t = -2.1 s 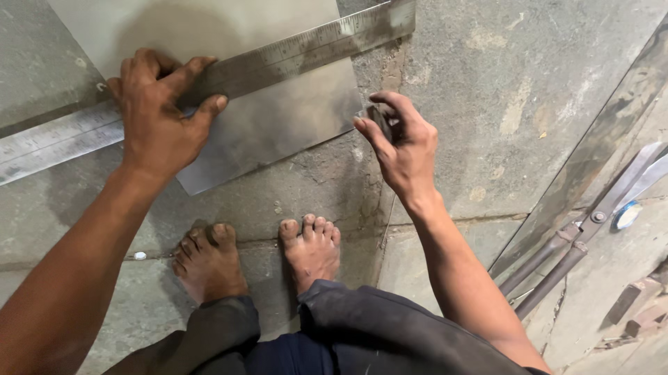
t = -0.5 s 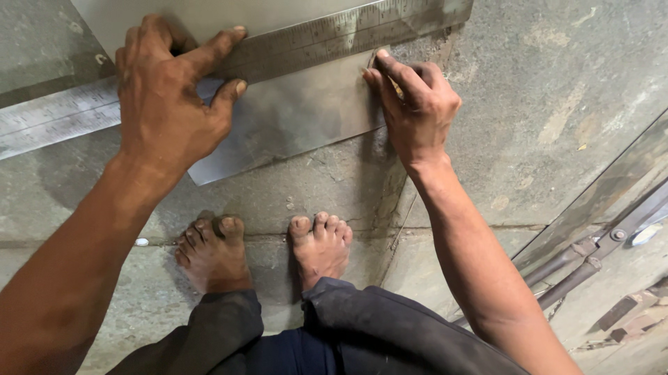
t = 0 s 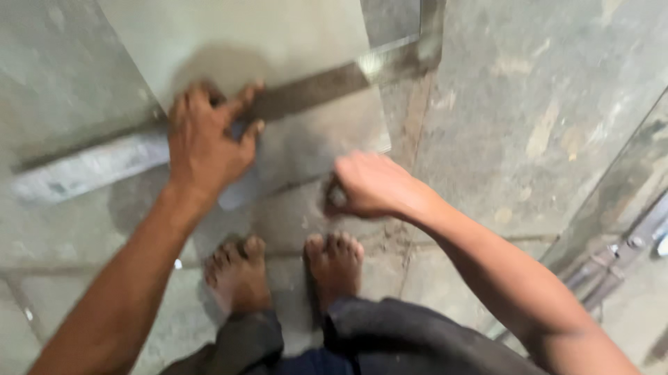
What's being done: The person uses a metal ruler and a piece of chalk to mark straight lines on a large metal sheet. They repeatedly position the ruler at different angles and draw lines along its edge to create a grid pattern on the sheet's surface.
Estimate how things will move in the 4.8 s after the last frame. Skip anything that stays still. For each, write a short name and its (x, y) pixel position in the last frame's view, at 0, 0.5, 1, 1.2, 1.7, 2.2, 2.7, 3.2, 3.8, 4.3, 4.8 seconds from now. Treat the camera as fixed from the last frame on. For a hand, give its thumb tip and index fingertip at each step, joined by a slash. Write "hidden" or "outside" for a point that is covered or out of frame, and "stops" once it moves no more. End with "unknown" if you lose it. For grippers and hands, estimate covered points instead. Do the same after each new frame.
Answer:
steel L-shaped ruler: (266, 104) (174, 130) (185, 130) (182, 134) (202, 131) (203, 134) (207, 131) (203, 148) (203, 150) (204, 146) (133, 107)
small yellowish marking chalk: (336, 194) (300, 80) (308, 80) (316, 82) (246, 152) (246, 149) (256, 187) (259, 187) (252, 172) (244, 161) (319, 89)
left hand: (262, 127)/(263, 85) (172, 159)/(162, 119) (183, 156)/(176, 113) (195, 154)/(189, 117) (211, 151)/(206, 115) (218, 149)/(214, 112) (222, 155)/(220, 121) (218, 161)/(212, 126) (221, 160)/(215, 126) (216, 157)/(214, 122) (149, 115)/(118, 99)
right hand: (330, 211)/(332, 195) (282, 120)/(310, 72) (291, 116)/(316, 70) (298, 119)/(319, 72) (252, 169)/(251, 148) (250, 159)/(247, 141) (262, 202)/(259, 189) (249, 193)/(254, 173) (251, 181)/(250, 163) (248, 170)/(249, 153) (306, 101)/(313, 74)

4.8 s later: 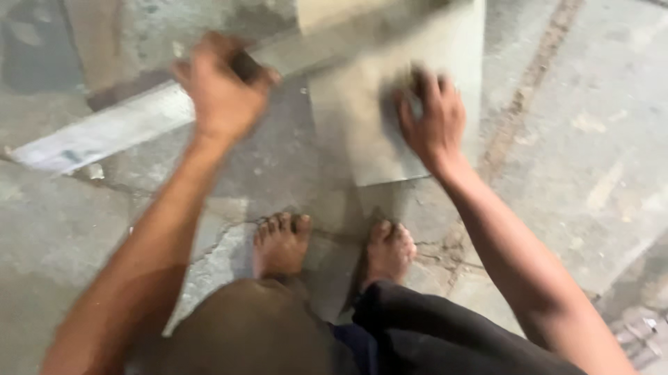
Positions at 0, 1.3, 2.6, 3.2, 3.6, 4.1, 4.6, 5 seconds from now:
steel L-shaped ruler: (261, 63) (341, 2) (352, 6) (296, 11) (259, 12) (281, 9) (286, 22) (276, 19)
small yellowish marking chalk: (413, 85) (441, 140) (470, 35) outside outside outside (336, 51) (332, 41)
left hand: (271, 73)/(251, 52) (342, 30)/outside (341, 35)/outside (300, 47)/(290, 4) (220, 34)/outside (248, 37)/outside (273, 50)/(264, 2) (275, 42)/outside
right hand: (398, 93)/(411, 72) (427, 138)/(438, 117) (463, 36)/(475, 18) (386, 22)/outside (381, 19)/outside (390, 19)/outside (334, 60)/(340, 40) (329, 48)/(337, 29)

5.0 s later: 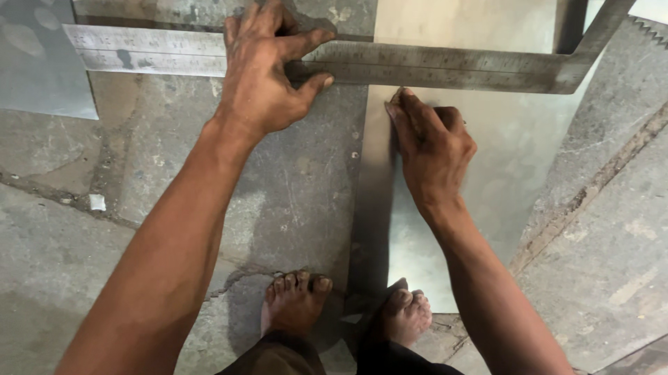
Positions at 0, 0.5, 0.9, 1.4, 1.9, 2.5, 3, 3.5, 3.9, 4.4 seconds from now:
steel L-shaped ruler: (339, 61) (343, 64) (342, 54) (335, 40) (462, 67) (400, 123) (373, 117) (387, 114) (388, 110) (336, 120)
small yellowish marking chalk: (398, 100) (382, 109) (380, 94) (407, 203) (443, 264) (435, 295) (399, 292) (401, 304) (401, 308) (391, 307)
left hand: (332, 85)/(330, 39) (331, 87)/(331, 42) (326, 75)/(324, 30) (295, 58)/(279, 14) (466, 126)/(440, 75) outside outside outside outside unknown
right hand: (392, 107)/(406, 88) (381, 118)/(392, 97) (386, 101)/(392, 97) (405, 199)/(417, 183) (391, 274)/(462, 254) (415, 287)/(443, 280) (385, 286)/(412, 283) (387, 293)/(420, 289) (387, 297)/(415, 296) (377, 299)/(407, 295)

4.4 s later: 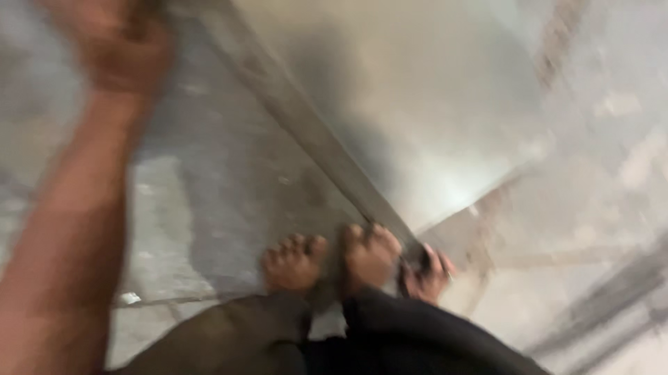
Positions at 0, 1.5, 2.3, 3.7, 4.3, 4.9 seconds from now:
steel L-shaped ruler: (292, 109) (305, 72) (297, 80) (306, 51) (302, 40) (278, 68)
small yellowish marking chalk: (416, 262) (465, 240) outside (418, 238) (419, 242) (408, 231)
right hand: (402, 260)/(427, 246) (438, 244)/(474, 213) (292, 2)/outside (404, 235)/(431, 226) (407, 240)/(433, 232) (395, 229)/(422, 216)

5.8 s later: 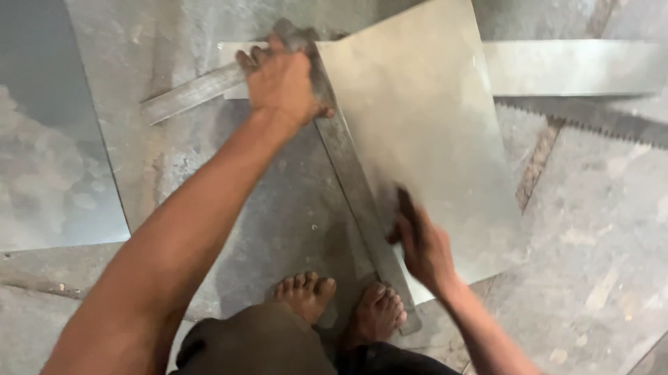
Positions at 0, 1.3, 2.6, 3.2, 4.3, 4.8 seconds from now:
steel L-shaped ruler: (350, 167) (333, 161) (378, 165) (357, 175) (387, 157) (384, 153)
small yellowish marking chalk: (404, 208) (490, 134) (412, 340) (406, 326) (425, 336) (451, 266)
large rectangular metal sheet: (423, 151) (408, 154) (356, 181) stops
left hand: (331, 114)/(302, 53) (267, 57)/(270, 14) (308, 40)/(323, 36) (313, 278)/(311, 271) (321, 42)/(346, 30) (365, 88)/(353, 29)
right hand: (405, 222)/(402, 196) (461, 144)/(498, 136) (399, 326)/(427, 324) (397, 322)/(422, 316) (410, 302)/(422, 292) (442, 270)/(442, 251)

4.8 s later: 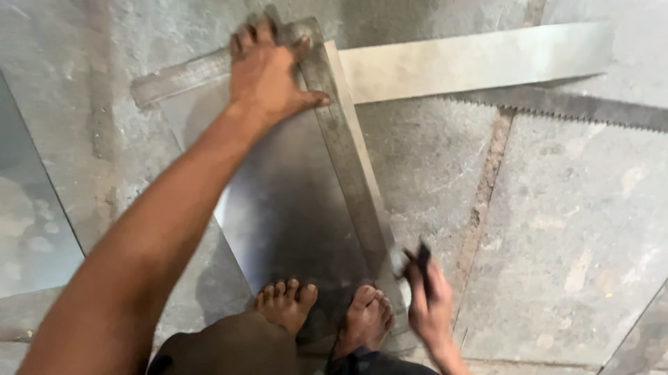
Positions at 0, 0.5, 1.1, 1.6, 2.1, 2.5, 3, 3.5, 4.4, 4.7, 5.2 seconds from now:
steel L-shaped ruler: (347, 161) (354, 154) (365, 144) (299, 131) (249, 130) (261, 135) (260, 141) (262, 147) (267, 149) (260, 152) (189, 181)
small yellowish marking chalk: (421, 265) (351, 130) (448, 257) (308, 263) (333, 241) (355, 212) (359, 158) (352, 142) (347, 142) (352, 144) (285, 122)
right hand: (412, 270)/(411, 250) (351, 136)/(351, 95) (436, 265)/(446, 262) (312, 283)/(305, 248) (334, 257)/(327, 219) (355, 224)/(354, 189) (359, 171)/(364, 151) (355, 154)/(358, 136) (349, 156)/(351, 138) (351, 175)/(355, 165) (273, 160)/(286, 112)

